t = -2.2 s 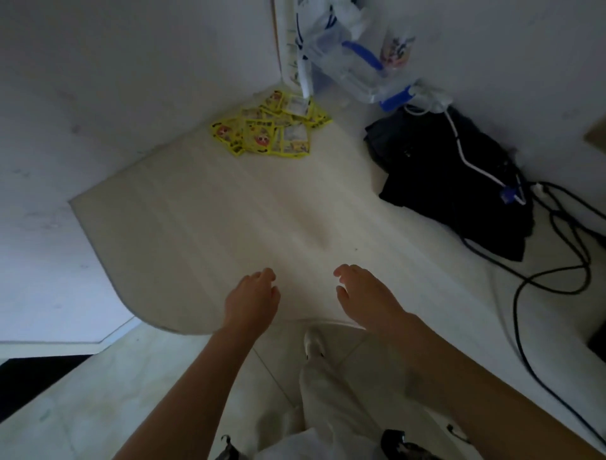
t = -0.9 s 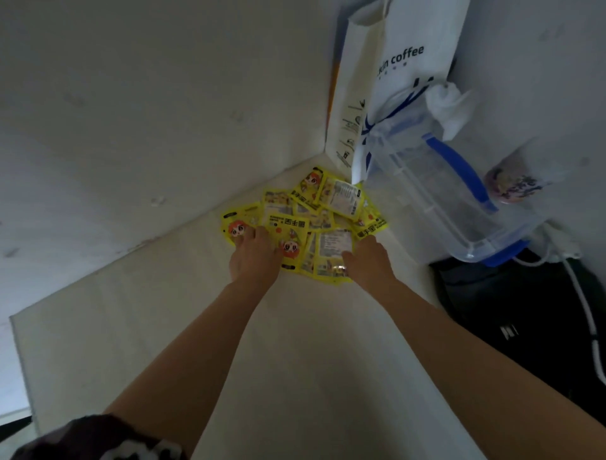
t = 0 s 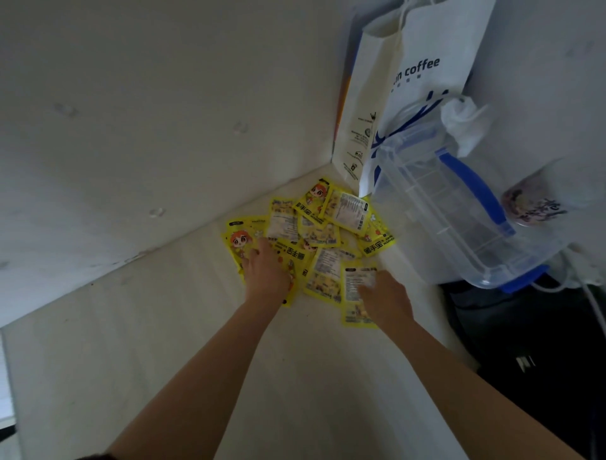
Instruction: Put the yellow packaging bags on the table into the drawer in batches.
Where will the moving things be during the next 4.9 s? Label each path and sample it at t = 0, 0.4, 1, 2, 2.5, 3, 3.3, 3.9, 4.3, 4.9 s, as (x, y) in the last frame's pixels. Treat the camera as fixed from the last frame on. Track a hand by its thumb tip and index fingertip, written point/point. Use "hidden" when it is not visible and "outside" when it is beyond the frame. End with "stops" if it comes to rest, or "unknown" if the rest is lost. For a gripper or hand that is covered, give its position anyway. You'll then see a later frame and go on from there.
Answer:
bunch of yellow snack packets: (268, 261) (245, 248) (261, 244) (258, 263) (246, 258) (260, 260) (252, 269) (265, 359) outside outside
bunch of yellow snack packets: (360, 296) (334, 275) (324, 270) (352, 292) (349, 231) (335, 223) (337, 227) (374, 353) outside outside
left hand: (287, 274)/(268, 248) (253, 248)/(240, 243) (258, 239)/(239, 225) (259, 263)/(249, 253) (251, 260)/(245, 254) (256, 258)/(245, 252) (254, 267)/(244, 259) (268, 362)/(257, 347) outside outside
right hand: (361, 284)/(373, 283) (341, 265)/(353, 271) (324, 268)/(352, 259) (353, 286)/(366, 275) (348, 226)/(354, 214) (335, 217)/(347, 204) (333, 224)/(345, 212) (373, 345)/(382, 332) outside/(395, 454) outside

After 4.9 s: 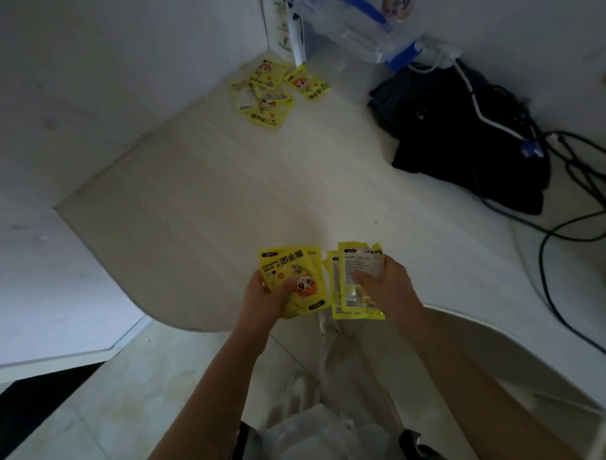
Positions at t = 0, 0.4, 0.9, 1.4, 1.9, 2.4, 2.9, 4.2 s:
bunch of yellow snack packets: (294, 280) (306, 345) outside outside outside outside outside outside
bunch of yellow snack packets: (357, 281) (379, 348) outside outside outside outside stops
left hand: (295, 280)/(287, 272) (304, 333)/(295, 320) (436, 429)/(425, 407) outside outside outside/(595, 432) outside/(586, 451) (416, 458)/(412, 426)
right hand: (354, 272)/(361, 263) (377, 344)/(385, 336) outside outside outside outside outside (486, 458)/(481, 440)

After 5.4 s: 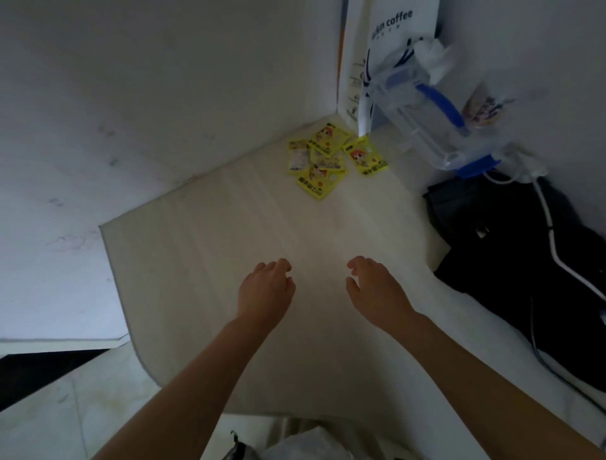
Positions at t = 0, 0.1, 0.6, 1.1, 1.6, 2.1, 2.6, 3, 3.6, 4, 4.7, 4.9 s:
bunch of yellow snack packets: (298, 156) (298, 156) (298, 156) (299, 152) (292, 175) (279, 187) (286, 168) (317, 182) (313, 191) (318, 188) (320, 193) (309, 194)
bunch of yellow snack packets: (365, 156) (365, 156) (365, 156) (360, 151) (357, 175) (360, 187) (368, 175) (346, 143) (333, 139) (338, 135) (339, 152) (341, 156)
left hand: (288, 274)/(288, 264) (289, 255)/(289, 246) (292, 180)/(289, 180) (303, 155)/(287, 150) (291, 174)/(277, 156) (279, 185)/(264, 167) (286, 163)/(278, 153) (310, 176)/(309, 167) (305, 185)/(298, 177) (310, 180)/(304, 175) (314, 183)/(312, 178) (308, 186)/(303, 182)
right hand: (348, 274)/(349, 263) (351, 256)/(351, 247) (358, 177)/(360, 171) (363, 163)/(359, 155) (351, 174)/(368, 157) (346, 188)/(376, 172) (353, 172)/(370, 167) (333, 135)/(347, 140) (326, 136)/(335, 137) (332, 128)/(338, 124) (334, 149)/(340, 146) (336, 152)/(343, 148)

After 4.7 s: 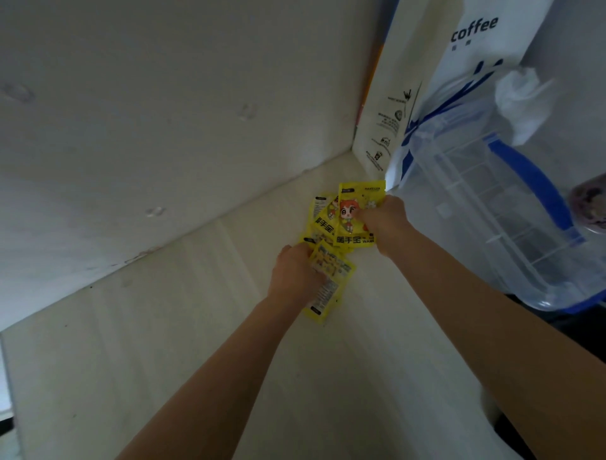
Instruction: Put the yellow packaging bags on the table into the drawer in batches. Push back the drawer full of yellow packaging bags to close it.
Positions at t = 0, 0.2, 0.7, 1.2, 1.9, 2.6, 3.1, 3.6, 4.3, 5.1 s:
bunch of yellow snack packets: (327, 279) (311, 283) (290, 382) outside outside outside hidden outside outside outside
bunch of yellow snack packets: (354, 215) (356, 222) (420, 363) outside outside outside hidden hidden outside outside
left hand: (319, 271)/(315, 258) (310, 278)/(302, 269) (286, 373)/(276, 368) outside outside outside unknown
right hand: (347, 214)/(357, 206) (351, 220)/(360, 211) (416, 372)/(427, 354) outside outside unknown

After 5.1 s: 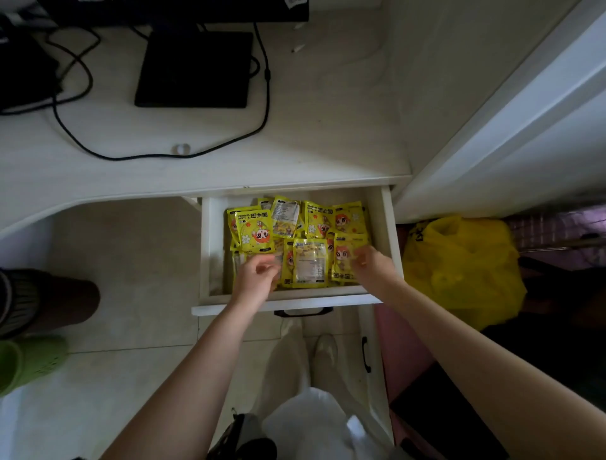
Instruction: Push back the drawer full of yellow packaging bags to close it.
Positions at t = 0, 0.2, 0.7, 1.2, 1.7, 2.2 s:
white drawer with black handle: (298, 248) (298, 248) (298, 248) (300, 244) (298, 218) (296, 209)
left hand: (275, 265)/(277, 258) (265, 292)/(270, 289) (245, 313)/(244, 316) (247, 298)/(252, 301) (244, 253)/(253, 255) (244, 212)/(247, 214)
right hand: (352, 257)/(354, 254) (349, 286)/(350, 290) (389, 295)/(384, 303) (380, 287)/(385, 288) (374, 240)/(378, 242) (367, 209)/(364, 208)

